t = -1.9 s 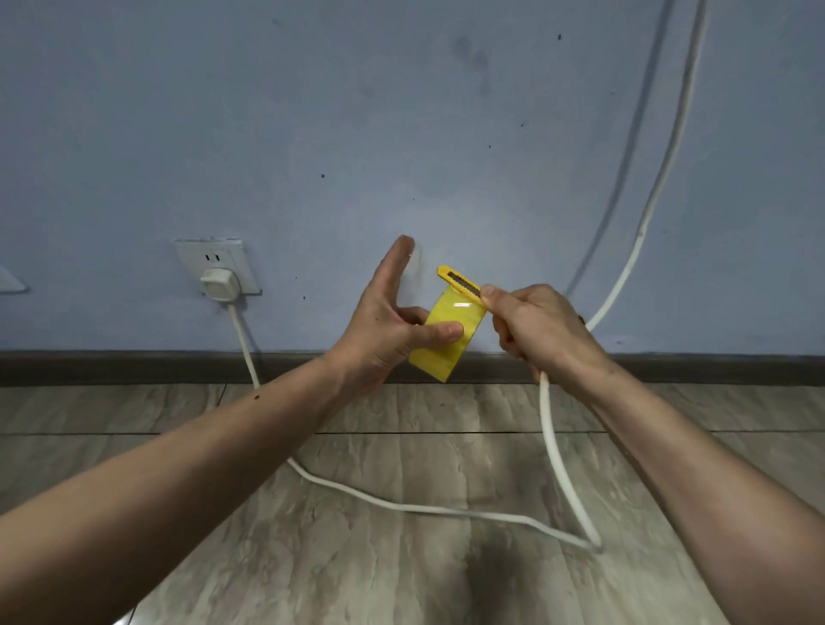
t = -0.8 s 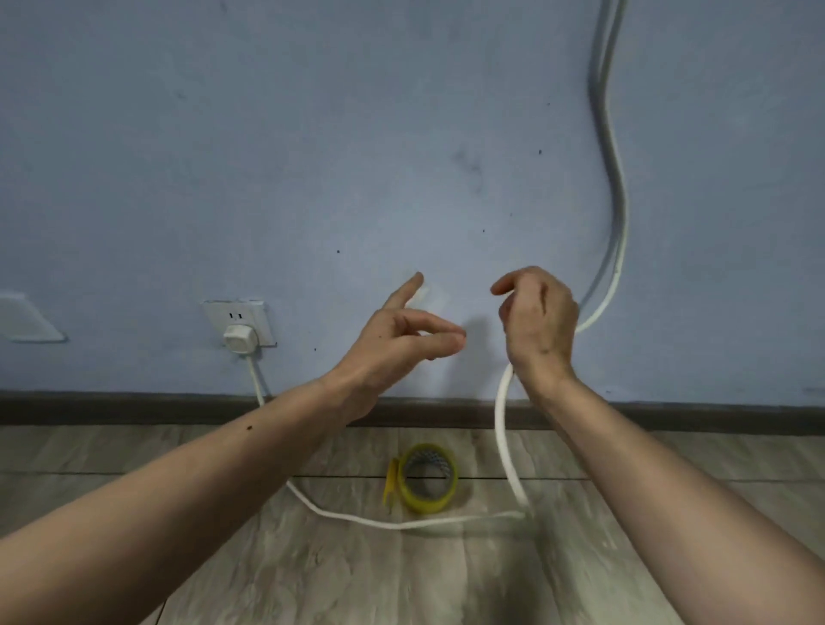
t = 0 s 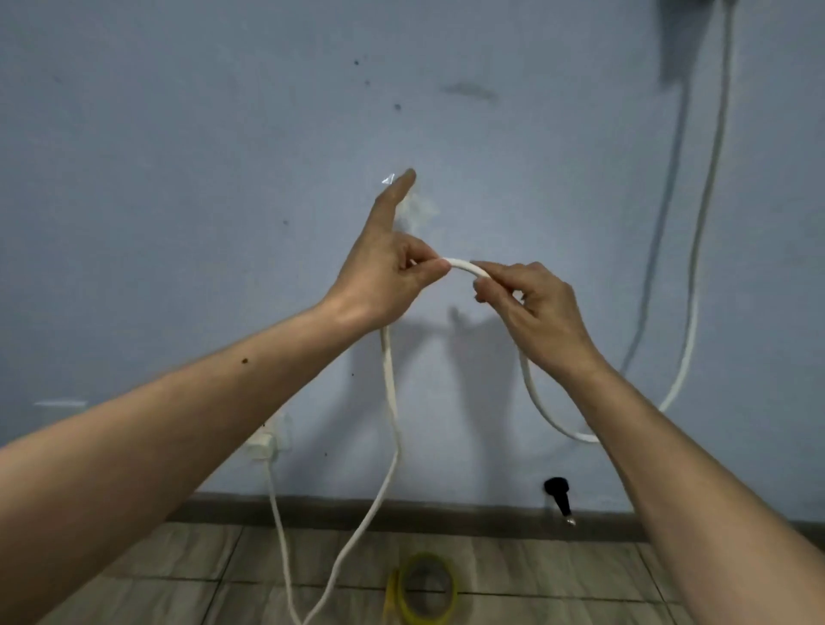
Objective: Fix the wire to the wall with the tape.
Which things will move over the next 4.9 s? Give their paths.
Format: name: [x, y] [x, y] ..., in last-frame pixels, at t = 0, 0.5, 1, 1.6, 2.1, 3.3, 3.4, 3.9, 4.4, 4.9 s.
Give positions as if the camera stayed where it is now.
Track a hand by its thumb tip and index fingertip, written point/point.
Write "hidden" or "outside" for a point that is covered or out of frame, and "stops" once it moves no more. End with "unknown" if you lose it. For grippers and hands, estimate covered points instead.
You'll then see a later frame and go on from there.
white power cable: [464, 265] [487, 141] [485, 63] outside outside outside outside outside outside outside
clear tape strip: [415, 207] [419, 101] [419, 25] outside outside outside outside outside outside outside
left hand: [446, 265]/[417, 184] [471, 141]/[452, 104] [475, 72]/[465, 16] outside outside outside outside outside outside outside
right hand: [480, 275]/[465, 271] [522, 161]/[520, 184] [518, 74]/[508, 105] outside outside outside outside outside outside outside

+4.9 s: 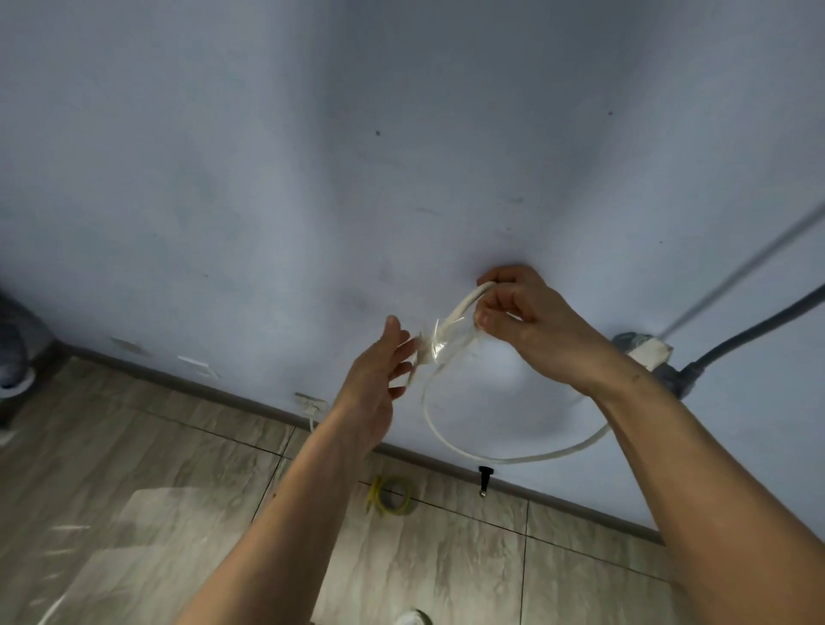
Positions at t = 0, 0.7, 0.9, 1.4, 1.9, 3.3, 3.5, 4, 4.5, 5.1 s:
white power cable: [480, 290] [478, 289] [476, 288] [467, 290] [469, 256] [471, 226] [470, 227] [454, 263] [457, 255] [459, 264]
clear tape strip: [445, 338] [439, 342] [432, 336] [453, 362] [480, 331] [464, 301] [470, 293] [479, 291] [486, 285] [504, 330]
left hand: [397, 319]/[419, 339] [396, 354]/[406, 340] [374, 347]/[386, 338] [419, 414]/[410, 361] [469, 367]/[453, 324] [424, 334]/[403, 296] [434, 328]/[416, 301] [455, 347]/[445, 331] [462, 340]/[457, 321] [465, 345]/[459, 322]
right hand: [474, 314]/[475, 325] [476, 312]/[477, 323] [473, 311]/[476, 326] [469, 312]/[473, 327] [478, 281]/[484, 291] [477, 269]/[480, 271] [477, 268]/[482, 263] [469, 279]/[475, 264] [481, 274]/[487, 266] [517, 361]/[538, 368]

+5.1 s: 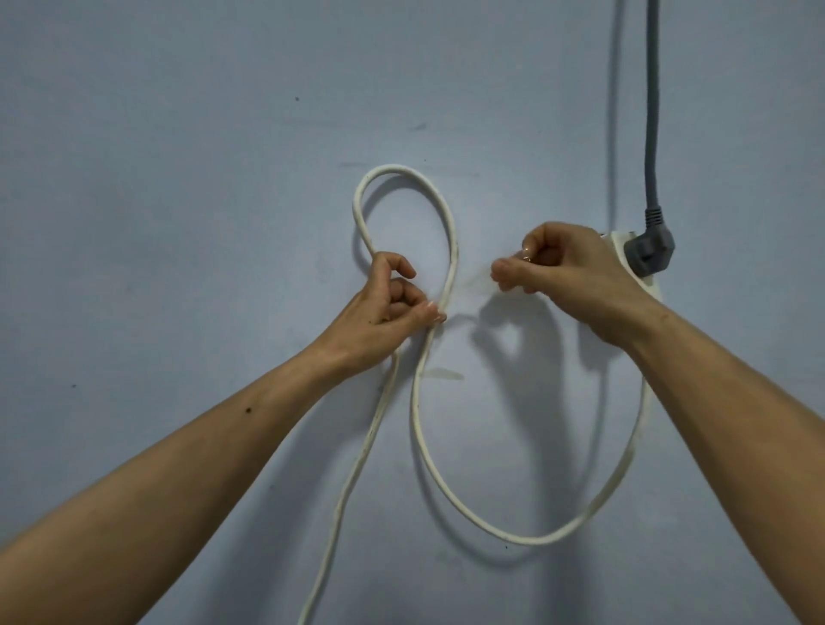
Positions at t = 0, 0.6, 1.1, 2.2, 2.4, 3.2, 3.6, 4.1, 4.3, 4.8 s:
white power cable: [392, 167] [393, 169] [397, 170] [415, 171] [412, 172] stops
clear tape strip: [469, 294] [444, 305] [439, 303] [438, 317] [431, 314] stops
left hand: [434, 302]/[416, 278] [437, 307]/[406, 274] [434, 307]/[405, 272] [408, 299]/[383, 277] [392, 305]/[366, 270] [388, 306]/[353, 253] [376, 323]/[397, 299] [400, 371]/[422, 312] [401, 370]/[418, 309] [403, 375]/[392, 301]
right hand: [493, 263]/[518, 264] [466, 293]/[504, 280] [455, 297]/[511, 303] [402, 338]/[416, 346] [402, 337]/[414, 347] [399, 337]/[416, 341] [402, 337]/[415, 343] [447, 340]/[464, 305] [440, 345]/[460, 296] [432, 363]/[460, 310]

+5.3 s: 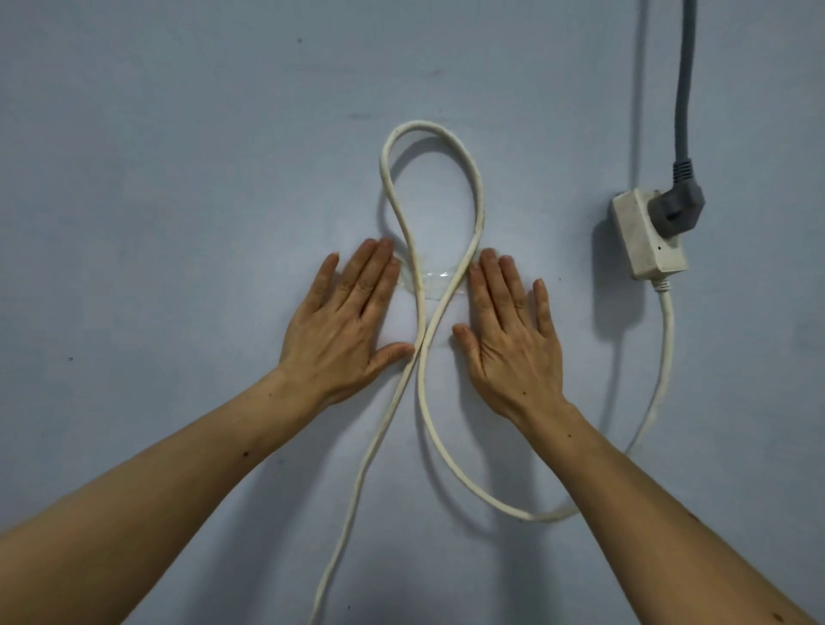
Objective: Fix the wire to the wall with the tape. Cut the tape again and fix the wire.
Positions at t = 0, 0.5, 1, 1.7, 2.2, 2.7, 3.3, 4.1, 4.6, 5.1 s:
left hand: [413, 334]/[387, 253] [418, 341]/[396, 261] [425, 370]/[402, 303] outside outside outside outside outside outside outside
right hand: [463, 321]/[482, 263] [468, 320]/[480, 261] [458, 347]/[466, 295] outside outside outside outside outside outside outside

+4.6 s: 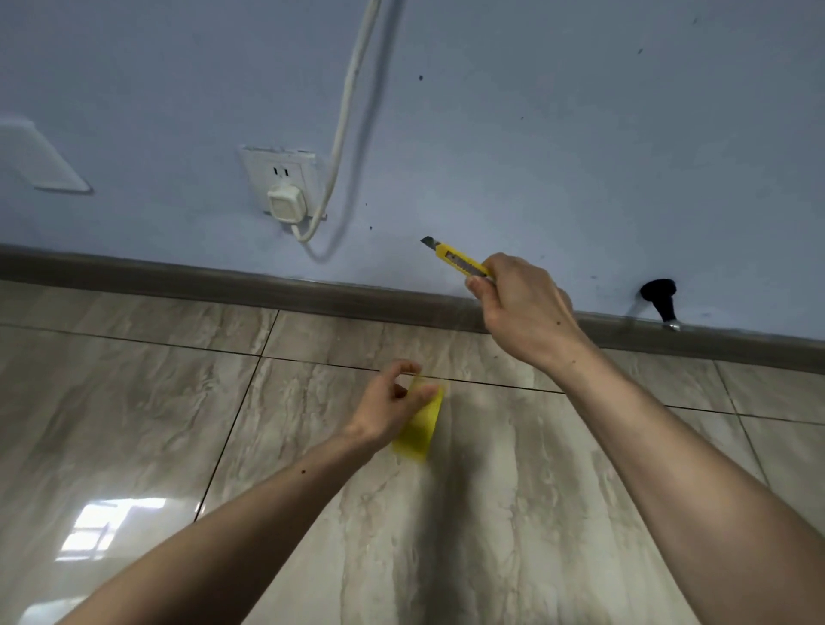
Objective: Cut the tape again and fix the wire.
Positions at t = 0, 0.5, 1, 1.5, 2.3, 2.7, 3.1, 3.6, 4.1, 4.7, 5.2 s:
yellow tape roll: [419, 420] [417, 419] [442, 380] [452, 411] [466, 402] [473, 366] [474, 345] [466, 346] [472, 341] [457, 323] [448, 311]
yellow utility knife: [465, 263] [467, 252] [466, 258] [555, 185] [517, 352] [498, 358] [491, 340] [486, 333] [504, 304] [462, 325] [439, 327]
left hand: [434, 386]/[427, 371] [430, 402]/[427, 378] [469, 297]/[466, 287] [447, 305]/[445, 305] [467, 262]/[468, 267] [482, 245]/[482, 247] [489, 238]/[487, 240] [478, 252]/[479, 245] [443, 259]/[459, 235] [427, 268]/[447, 221] [418, 263]/[433, 219]
right hand: [471, 272]/[481, 280] [475, 258]/[487, 266] [468, 264]/[474, 263] [546, 202]/[542, 214] [530, 406]/[525, 373] [520, 408]/[514, 376] [527, 386]/[514, 370] [508, 360]/[499, 344] [505, 320]/[497, 332] [463, 339]/[459, 336] [438, 339]/[430, 345]

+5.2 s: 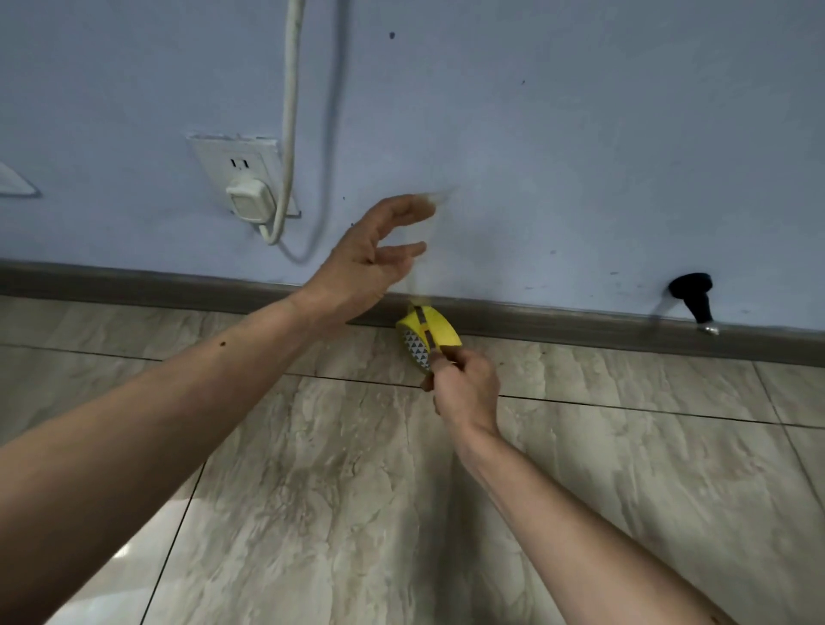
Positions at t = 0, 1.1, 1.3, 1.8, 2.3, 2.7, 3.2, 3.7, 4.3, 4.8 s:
yellow tape roll: [427, 338] [400, 346] [405, 349] [421, 356] [399, 370] [399, 370] [399, 370] [399, 370] hidden hidden
yellow utility knife: [431, 340] [415, 327] [421, 332] [442, 333] [467, 374] [483, 418] [483, 418] [483, 418] hidden hidden
clear tape strip: hidden hidden hidden [435, 218] [437, 201] [469, 163] [465, 143] hidden hidden hidden
left hand: [403, 265]/[420, 213] [396, 294]/[428, 229] [394, 286]/[424, 223] [402, 249]/[423, 176] [404, 239]/[417, 150] [454, 186]/[418, 68] [407, 136]/[282, 4] unknown
right hand: [433, 351]/[423, 358] [411, 330]/[400, 342] [422, 338]/[412, 346] [443, 344]/[432, 353] [470, 383]/[470, 384] [486, 254]/[452, 275] [541, 179]/[558, 173] unknown

